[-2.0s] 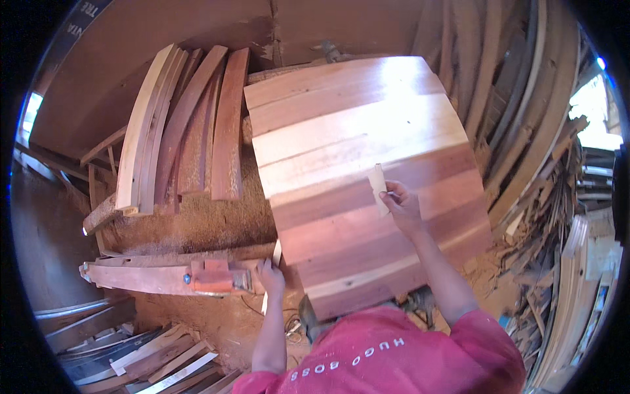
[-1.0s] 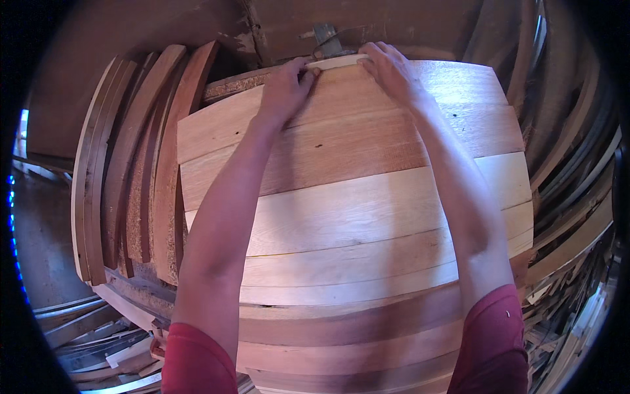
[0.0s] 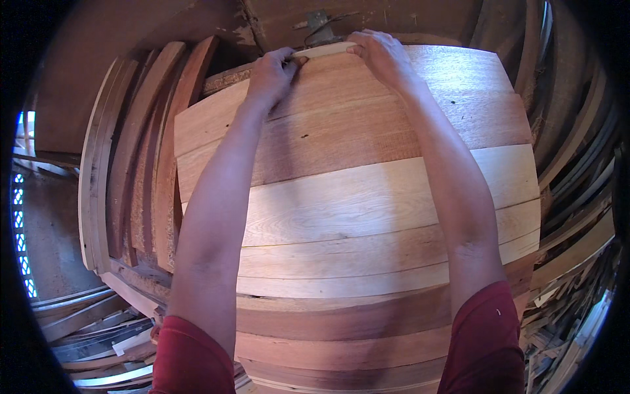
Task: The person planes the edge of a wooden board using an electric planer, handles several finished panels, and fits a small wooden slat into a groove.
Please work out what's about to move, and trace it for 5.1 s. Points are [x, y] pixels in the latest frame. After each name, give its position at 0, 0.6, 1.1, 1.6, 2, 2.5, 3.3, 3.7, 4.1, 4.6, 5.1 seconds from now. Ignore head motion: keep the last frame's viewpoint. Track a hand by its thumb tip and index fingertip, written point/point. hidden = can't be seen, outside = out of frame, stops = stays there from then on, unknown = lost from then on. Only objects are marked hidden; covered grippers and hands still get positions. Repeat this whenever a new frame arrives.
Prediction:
left hand: [300, 58]/[294, 52] [303, 58]/[294, 54] [303, 57]/[295, 53] [298, 60]/[292, 52] [301, 55]/[295, 47] [307, 59]/[302, 51] [307, 59]/[302, 53] [319, 58]/[317, 35] [332, 56]/[305, 36] [336, 60]/[309, 44] [241, 99]/[219, 90]
right hand: [350, 47]/[351, 39] [349, 46]/[352, 38] [352, 46]/[351, 33] [392, 166]/[389, 136] outside/[384, 391] [439, 382]/[467, 379] [455, 379]/[446, 371] [455, 378]/[446, 371] [453, 379]/[447, 371] [455, 379]/[448, 367] [486, 364]/[502, 359]

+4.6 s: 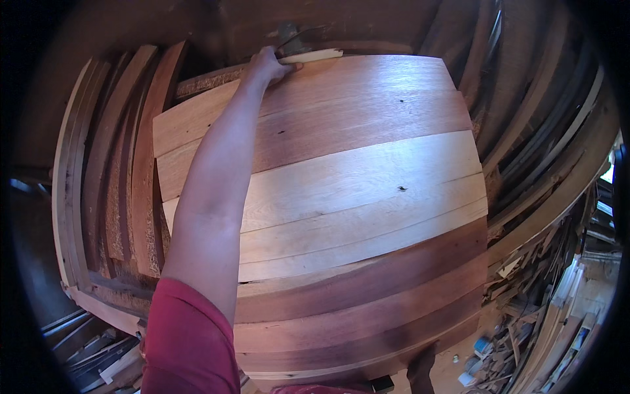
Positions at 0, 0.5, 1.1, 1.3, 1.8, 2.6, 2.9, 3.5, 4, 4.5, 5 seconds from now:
wide cream plank with a knot: [322, 182] [322, 182] [322, 182] [322, 182] [322, 182] [322, 182] [322, 182] [322, 182] [322, 182] [322, 182] [336, 175]
cream plank with knotted edge: [332, 239] [332, 239] [332, 239] [332, 239] [332, 239] [332, 239] [332, 239] [332, 239] [337, 232] [343, 247] [331, 253]
left hand: [303, 67]/[278, 52] [220, 102]/[199, 94] [162, 167]/[162, 174] [162, 167]/[161, 172] [164, 168]/[163, 175] [159, 179]/[151, 169] [158, 184]/[146, 171] [167, 199]/[156, 188] [176, 232]/[170, 235] [163, 266]/[175, 262] [141, 244]/[156, 235]
right hand: [439, 344]/[429, 336] [464, 322]/[478, 317] [462, 100]/[459, 110] [460, 98]/[460, 110] [462, 101]/[461, 112] [488, 96]/[480, 101] [483, 106]/[479, 111] [484, 123]/[478, 122] [477, 157]/[482, 157] [509, 183]/[495, 181] [491, 151]/[491, 153]

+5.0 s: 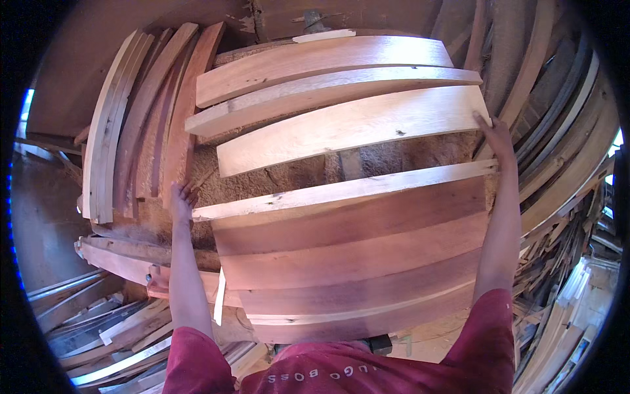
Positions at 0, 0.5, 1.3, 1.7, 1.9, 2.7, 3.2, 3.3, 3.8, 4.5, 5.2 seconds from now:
wide cream plank with a knot: [349, 122] [337, 129] [345, 126] stops
cream plank with knotted edge: [345, 190] [345, 190] [344, 194] [340, 192] [346, 190] [361, 182] stops
pinkish-red plank: [354, 258] [354, 258] [354, 258] [354, 258] [354, 258] [358, 258] [361, 261] [365, 266] [363, 269] [368, 254] [368, 254]
reddish plank with pale stripe: [361, 321] [361, 321] [361, 321] [361, 321] [361, 321] [361, 321] [361, 321] [361, 321] [361, 321] [368, 324] [376, 316]
left hand: [172, 183]/[186, 180] [212, 178]/[210, 170] [183, 193]/[212, 190] [186, 188]/[217, 188] [182, 194]/[211, 190] [219, 255]/[224, 252] [214, 258]/[218, 256] [210, 268]/[217, 261] [209, 273]/[218, 261] [251, 312]/[251, 304] [246, 300]/[247, 299]
right hand: [483, 114]/[488, 121] [467, 121]/[472, 131] [505, 137]/[504, 145] [494, 140]/[493, 149] [506, 141]/[502, 148] [486, 209]/[485, 215] [489, 213]/[489, 218] [499, 223]/[493, 219] [502, 231]/[499, 223] [497, 263]/[498, 259] [478, 264]/[474, 263]

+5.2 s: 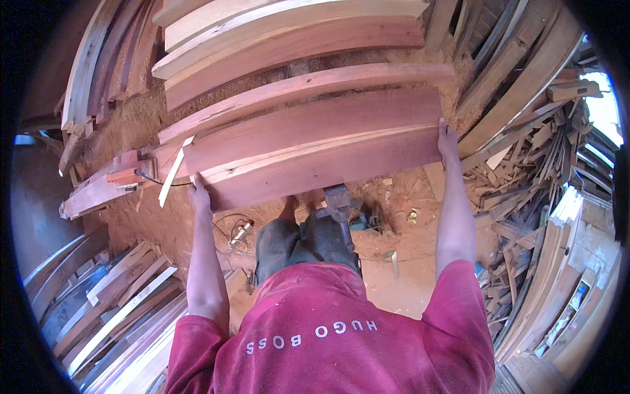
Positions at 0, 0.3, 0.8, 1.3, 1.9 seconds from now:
reddish plank with pale stripe: [322, 164] [313, 167] [328, 188] [343, 191] [343, 191]
left hand: [191, 177]/[196, 184] [179, 187]/[189, 186] [191, 214]/[193, 207] [189, 225]/[199, 220] [254, 230]/[251, 228]
right hand: [437, 116]/[435, 124] [439, 114]/[437, 121] [465, 142]/[452, 142] [447, 186]/[440, 184] [331, 303]/[327, 306]

